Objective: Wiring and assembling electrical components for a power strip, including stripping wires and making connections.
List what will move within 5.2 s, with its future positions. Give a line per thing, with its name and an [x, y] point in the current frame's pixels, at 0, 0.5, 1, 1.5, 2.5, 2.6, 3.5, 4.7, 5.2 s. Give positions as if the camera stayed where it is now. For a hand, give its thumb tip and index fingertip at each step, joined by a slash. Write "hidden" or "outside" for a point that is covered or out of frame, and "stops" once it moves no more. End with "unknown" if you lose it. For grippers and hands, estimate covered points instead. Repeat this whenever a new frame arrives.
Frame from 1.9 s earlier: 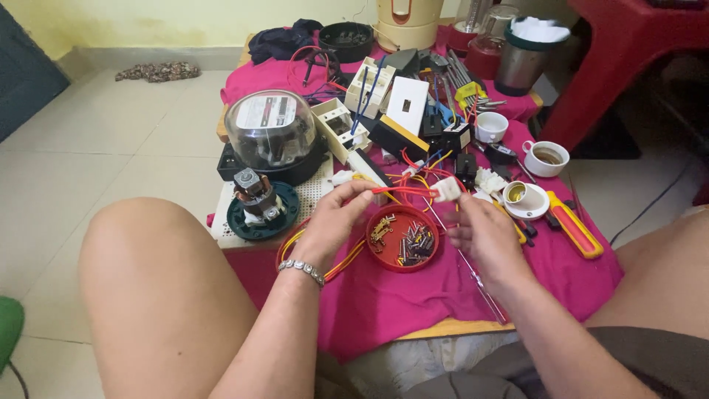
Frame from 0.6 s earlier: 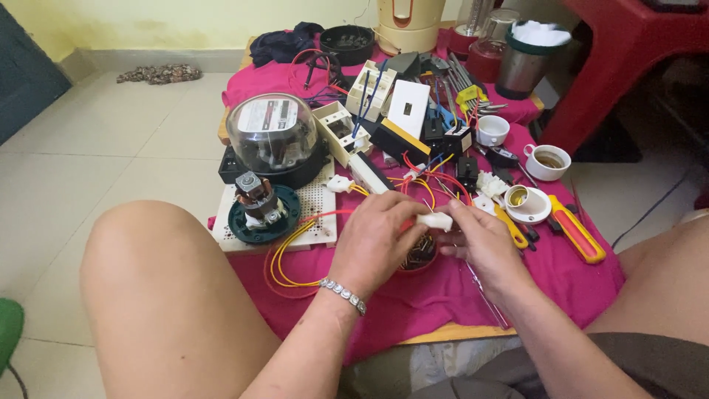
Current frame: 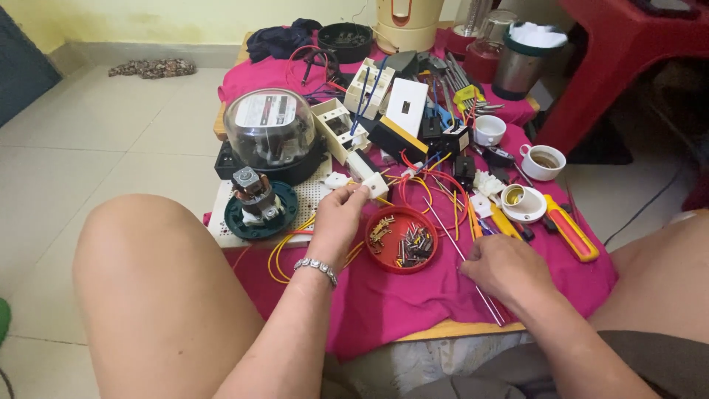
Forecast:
white two-pin plug body: [374, 185] [362, 172] [356, 180] [359, 180] [364, 182] [364, 183] [367, 187] [377, 190] [380, 192]
white plug cover: [374, 185] [362, 172] [356, 180] [359, 180] [364, 182] [364, 183] [367, 187] [377, 190] [380, 192]
red wire pair: [301, 233] [292, 228] [283, 239] [288, 231] [294, 229] [295, 229] [290, 231] [296, 227] [298, 227]
long red-handled screwdriver: [471, 272] [476, 247] [439, 251] [434, 248] [437, 258] [438, 259] [438, 264] [448, 277] [443, 280]
left hand: [367, 190]/[367, 189] [356, 181]/[352, 174] [346, 187]/[350, 185] [350, 189]/[354, 183] [357, 193]/[356, 181] [358, 193]/[357, 182] [359, 196]/[356, 185] [371, 199]/[367, 189] [374, 202]/[371, 192]
right hand: [468, 266]/[474, 268] [476, 235]/[471, 238] [439, 266]/[428, 248] [436, 263]/[425, 249] [450, 256]/[417, 252] [451, 259]/[418, 254] [444, 264]/[418, 260] [443, 271]/[431, 287] [436, 270]/[428, 280]

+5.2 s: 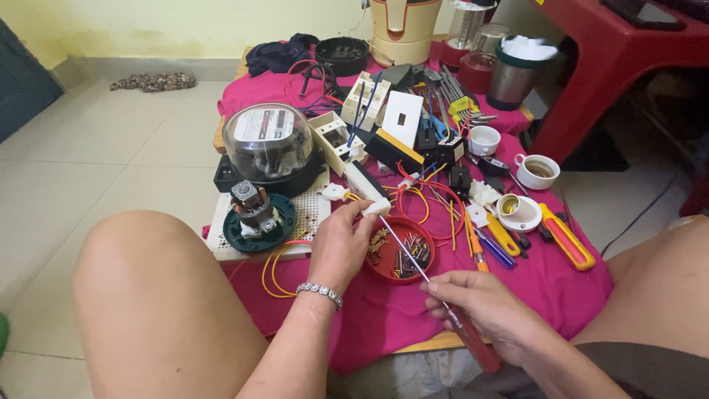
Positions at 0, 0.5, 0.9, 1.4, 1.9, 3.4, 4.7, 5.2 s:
long red-handled screwdriver: [440, 297] [446, 294] [442, 287] [446, 296] [445, 290] [429, 277] [434, 282] [447, 272]
left hand: [371, 217]/[368, 207] [373, 217]/[368, 208] [365, 217]/[363, 204] [370, 222]/[369, 210] [375, 220]/[373, 208] [374, 221]/[378, 213] [367, 219]/[369, 213] [371, 217]/[375, 224]
right hand: [433, 285]/[426, 296] [429, 272]/[423, 278] [419, 252]/[414, 260] [409, 262]/[413, 258] [413, 261]/[413, 249] [414, 263]/[412, 255] [433, 277]/[419, 267] [441, 260]/[436, 255]

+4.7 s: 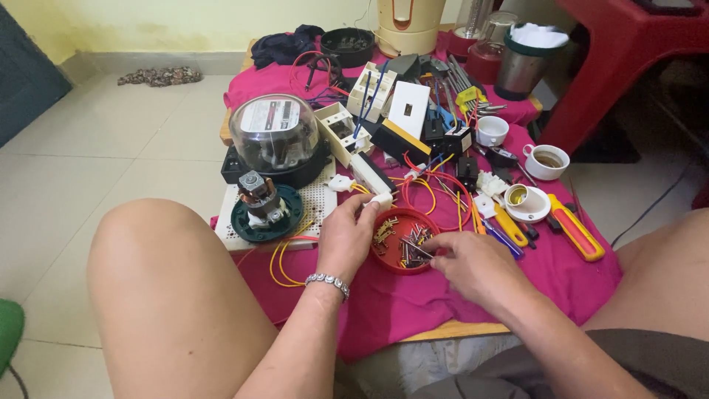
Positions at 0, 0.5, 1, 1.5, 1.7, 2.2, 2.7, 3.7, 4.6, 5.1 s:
white two-pin plug body: [381, 202] [385, 209] [391, 226] [388, 218] [389, 215] [389, 216] stops
white plug cover: [381, 202] [385, 209] [391, 226] [388, 218] stops
long red-handled screwdriver: [441, 260] [454, 251] [459, 249] [485, 255] [472, 270] [445, 208] stops
orange tester screwdriver: [479, 223] [479, 223] [479, 223] [479, 223] [479, 223] [479, 223] [474, 226] [434, 216] [405, 240] [403, 232]
left hand: [374, 206]/[376, 201] [377, 204]/[381, 212] [387, 224]/[389, 229] [385, 221]/[385, 219] [385, 217]/[385, 217] [382, 218]/[383, 218] [384, 221]/[384, 221] [382, 219]/[383, 220] [387, 221]/[386, 220] [386, 224]/[388, 222]
right hand: [440, 264]/[426, 254] [448, 248]/[443, 242] [454, 243]/[447, 238] [482, 241]/[471, 217] [461, 243]/[458, 215] [479, 237]/[481, 221] [478, 241]/[486, 219] [450, 236]/[439, 206] [416, 247]/[407, 234] [414, 239]/[407, 232]

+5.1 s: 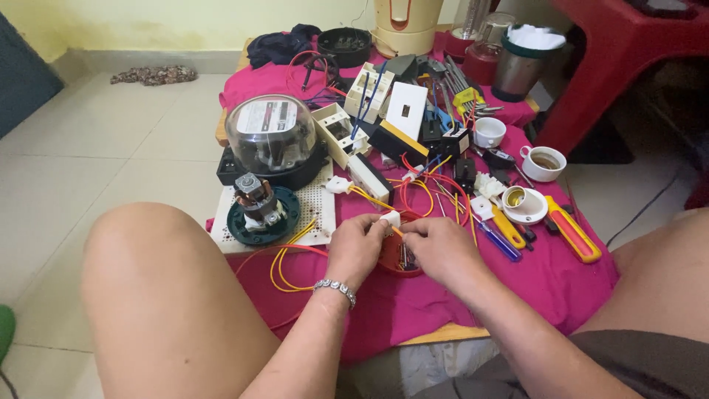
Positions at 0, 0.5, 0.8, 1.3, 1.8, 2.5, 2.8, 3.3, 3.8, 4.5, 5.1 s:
orange tester screwdriver: [402, 235] [399, 236] [400, 235] [401, 239] [403, 240] [403, 241] [403, 241] [404, 243] [403, 245] [411, 239] [459, 228]
left hand: [383, 225]/[385, 224] [385, 227]/[387, 226] [384, 224]/[384, 224] [386, 228]/[383, 228] [389, 229]/[383, 229] [389, 230]/[385, 228] [387, 230]/[384, 228] [376, 219]/[380, 225] [379, 229]/[383, 229] [399, 224]/[390, 226] [388, 215]/[384, 213]
right hand: [412, 240]/[404, 233] [405, 244]/[398, 237] [409, 241]/[400, 234] [412, 245]/[402, 240] [413, 247]/[405, 241] [412, 250]/[404, 242] [414, 251]/[404, 242] [413, 251]/[404, 242] [412, 253]/[404, 244] [425, 249]/[416, 235] [465, 240]/[460, 226]

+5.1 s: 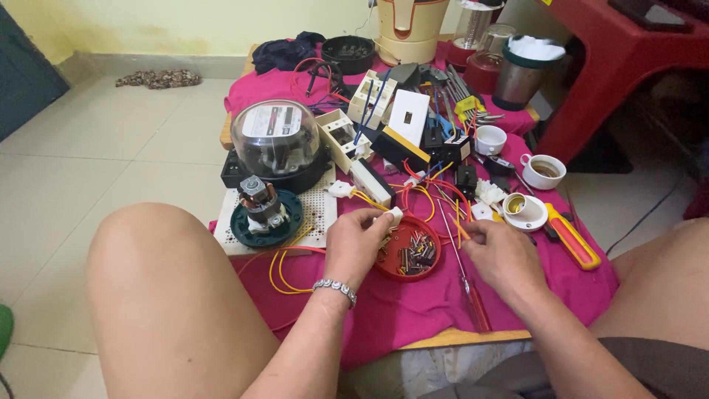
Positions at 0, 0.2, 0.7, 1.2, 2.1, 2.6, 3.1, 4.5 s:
white two-pin plug body: [394, 217] [395, 219] [404, 217] [410, 218] [386, 206] [363, 196] [364, 199] [361, 221]
white plug cover: [394, 216] [395, 218] [404, 217] [412, 216] [421, 228] [484, 220] [458, 235] [458, 235]
red wire pair: [307, 248] [308, 249] [310, 248] [316, 246] [303, 253] [300, 254] [300, 255] [370, 254]
orange tester screwdriver: [465, 235] [471, 241] [481, 248] [500, 263] [500, 263] [500, 263] [461, 232] [374, 252]
left hand: [393, 221]/[388, 219] [394, 223]/[390, 222] [396, 218]/[397, 215] [416, 228]/[413, 210] [374, 206]/[377, 206] [387, 192]/[375, 191] [374, 200]/[376, 193] [358, 196]/[370, 195]
right hand: [468, 247]/[463, 233] [474, 253]/[467, 236] [449, 237]/[448, 225] [418, 214]/[413, 215] [426, 229]/[426, 214] [489, 225]/[496, 211] [477, 233]/[485, 230] [394, 261]/[373, 236]

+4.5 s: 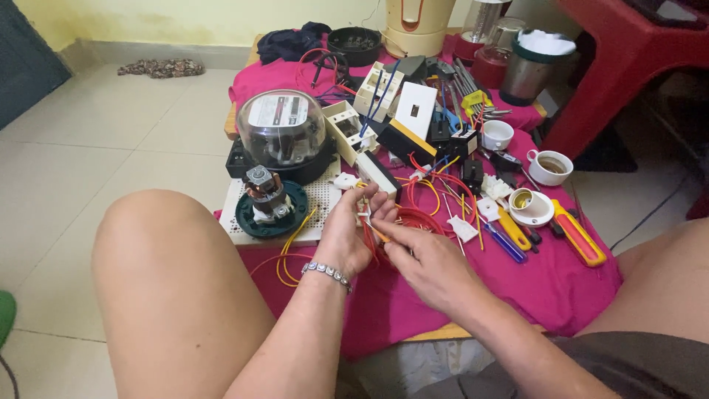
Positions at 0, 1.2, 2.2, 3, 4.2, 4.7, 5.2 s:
white two-pin plug body: [364, 213] [365, 214] [367, 221] [353, 205] [365, 188] hidden hidden
red wire pair: [373, 246] [310, 262] [375, 243] [371, 238] [386, 226] [384, 243] [394, 237]
orange tester screwdriver: [385, 238] [378, 229] [380, 235] [389, 227] [397, 231] [391, 245] [419, 242]
left hand: [361, 188]/[373, 187] [363, 201]/[376, 198] [364, 205]/[371, 205] [350, 190]/[354, 189] [355, 175]/[380, 190] [335, 175]/[358, 184] [394, 181]/[397, 185]
right hand: [398, 252]/[377, 228] [388, 253]/[369, 221] [390, 257]/[367, 223] [418, 241]/[406, 224] [382, 229]/[383, 238] [376, 236]/[377, 246] [393, 234]/[395, 240]

